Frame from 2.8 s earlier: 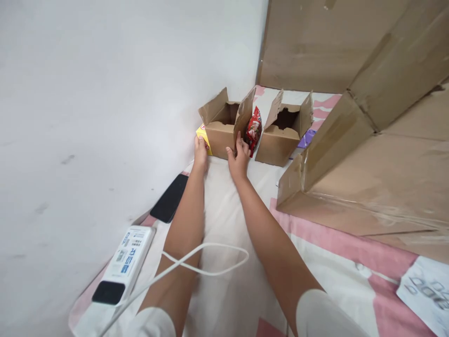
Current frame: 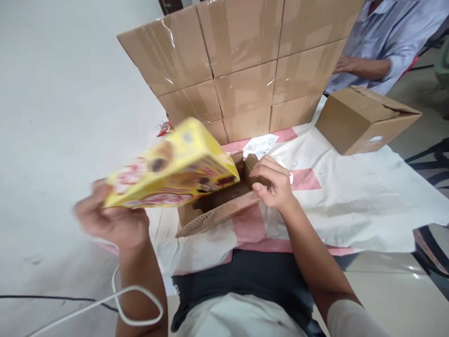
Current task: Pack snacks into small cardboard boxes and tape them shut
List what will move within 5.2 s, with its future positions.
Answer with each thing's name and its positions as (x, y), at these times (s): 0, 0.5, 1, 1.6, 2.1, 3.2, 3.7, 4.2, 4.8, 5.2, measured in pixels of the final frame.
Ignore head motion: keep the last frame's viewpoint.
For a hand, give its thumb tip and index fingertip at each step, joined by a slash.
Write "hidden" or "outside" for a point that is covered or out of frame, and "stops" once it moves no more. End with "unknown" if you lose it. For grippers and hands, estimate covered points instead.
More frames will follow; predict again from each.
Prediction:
long brown cardboard box: (217, 204) (229, 189) (230, 187) (226, 181) (225, 183) (213, 186) stops
yellow snack box: (175, 171) (237, 179) (235, 179) (235, 179) hidden hidden hidden hidden hidden hidden
left hand: (137, 200)/(138, 180) (212, 193)/(211, 189) (208, 200)/(203, 202) (194, 191)/(187, 168) (196, 187)/(195, 165) (295, 182)/(276, 158) (297, 182)/(277, 157) (297, 182)/(277, 157) (294, 183)/(282, 162) (293, 185)/(279, 160)
right hand: (251, 184)/(252, 183) (272, 165)/(275, 175) (273, 167)/(274, 176) (255, 168)/(257, 145) (288, 159)/(285, 167) (280, 168)/(291, 175) (292, 185)/(305, 192) (293, 188)/(303, 201) (293, 187)/(300, 200) (291, 189)/(295, 195)

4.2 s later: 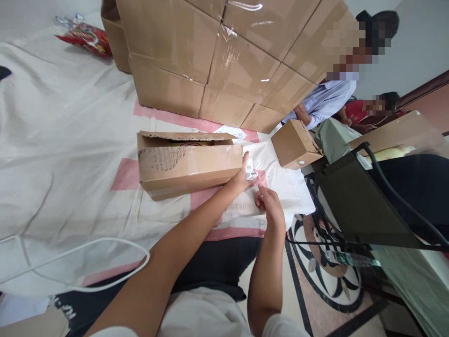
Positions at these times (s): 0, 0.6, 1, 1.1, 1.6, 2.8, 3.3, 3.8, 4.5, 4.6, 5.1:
long brown cardboard box: (188, 166) (188, 166) (188, 166) (188, 166) (188, 166) (188, 166) (172, 162) (174, 160) (171, 155) (170, 156) (176, 160)
strip of clear tape: (257, 185) (256, 186) (254, 187) (254, 187) (253, 190) (277, 197) (174, 155) (186, 150) (186, 144) (186, 145) (176, 145)
left hand: (257, 179)/(248, 153) (254, 179)/(251, 159) (252, 181)/(248, 156) (250, 182)/(248, 156) (249, 180)/(248, 156) (291, 195)/(284, 197) (170, 147)/(167, 150) (182, 155)/(178, 133) (187, 138)/(175, 140) (183, 129)/(168, 136) (101, 106)/(115, 112)
right hand: (258, 184)/(260, 196) (255, 183)/(256, 195) (252, 184)/(254, 190) (251, 185)/(253, 190) (250, 188)/(252, 193) (255, 187)/(256, 193) (188, 153)/(192, 136) (192, 154)/(195, 138) (191, 153)/(193, 141) (191, 154)/(192, 142) (244, 134)/(238, 131)

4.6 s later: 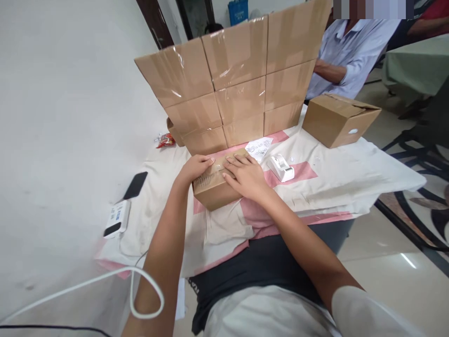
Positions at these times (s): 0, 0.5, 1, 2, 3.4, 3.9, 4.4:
long brown cardboard box: (217, 183) (225, 185) (227, 184) (215, 187) (369, 143) (358, 136) (358, 136)
small brown cardboard box: (174, 132) (174, 132) (174, 132) (174, 132) (174, 132) (174, 132) (176, 123)
left hand: (215, 161)/(210, 169) (177, 169)/(183, 169) (187, 168)/(191, 170) (186, 184)/(191, 165) (197, 184)/(195, 173) (169, 157)/(166, 158) (157, 137)/(159, 137)
right hand: (223, 173)/(223, 165) (267, 140)/(261, 140) (260, 139)/(261, 139) (248, 190)/(253, 193) (365, 172)/(402, 163) (253, 147)/(264, 150) (159, 133)/(168, 121)

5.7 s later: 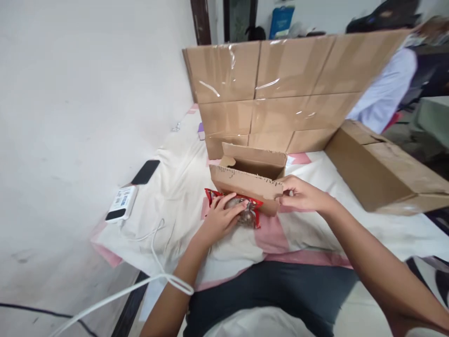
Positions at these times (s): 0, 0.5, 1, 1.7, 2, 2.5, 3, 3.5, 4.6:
small brown cardboard box: (249, 178) (267, 190) (273, 202) (272, 201) (263, 196) (259, 198) (264, 203) (265, 211) (265, 211)
red snack bag: (237, 207) (241, 220) (270, 143) (275, 183) (254, 187) hidden hidden hidden hidden
left hand: (236, 215)/(245, 207) (236, 230)/(233, 216) (269, 168)/(259, 130) (261, 192)/(255, 194) (240, 190)/(236, 191) (231, 181)/(235, 164) (243, 194)/(245, 185) (312, 214)/(310, 180) (314, 211)/(306, 183)
right hand: (273, 199)/(285, 204) (284, 218)/(277, 198) (294, 223)/(303, 207) (297, 213)/(303, 194) (282, 198)/(279, 197) (272, 183)/(278, 162) (318, 191)/(313, 197) (302, 189)/(311, 192) (338, 219)/(348, 239)

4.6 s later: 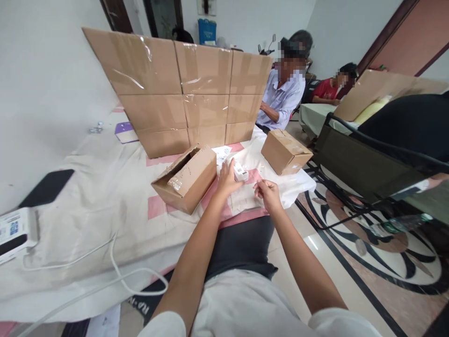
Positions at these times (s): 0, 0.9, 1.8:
small brown cardboard box: (186, 178) (186, 178) (175, 187)
strip of clear tape: (252, 183) (207, 169) (178, 165)
left hand: (245, 181)/(237, 162) (190, 155)/(192, 164) (178, 165)/(167, 168)
right hand: (256, 180)/(264, 192) (221, 176)/(224, 174) (182, 179)/(184, 161)

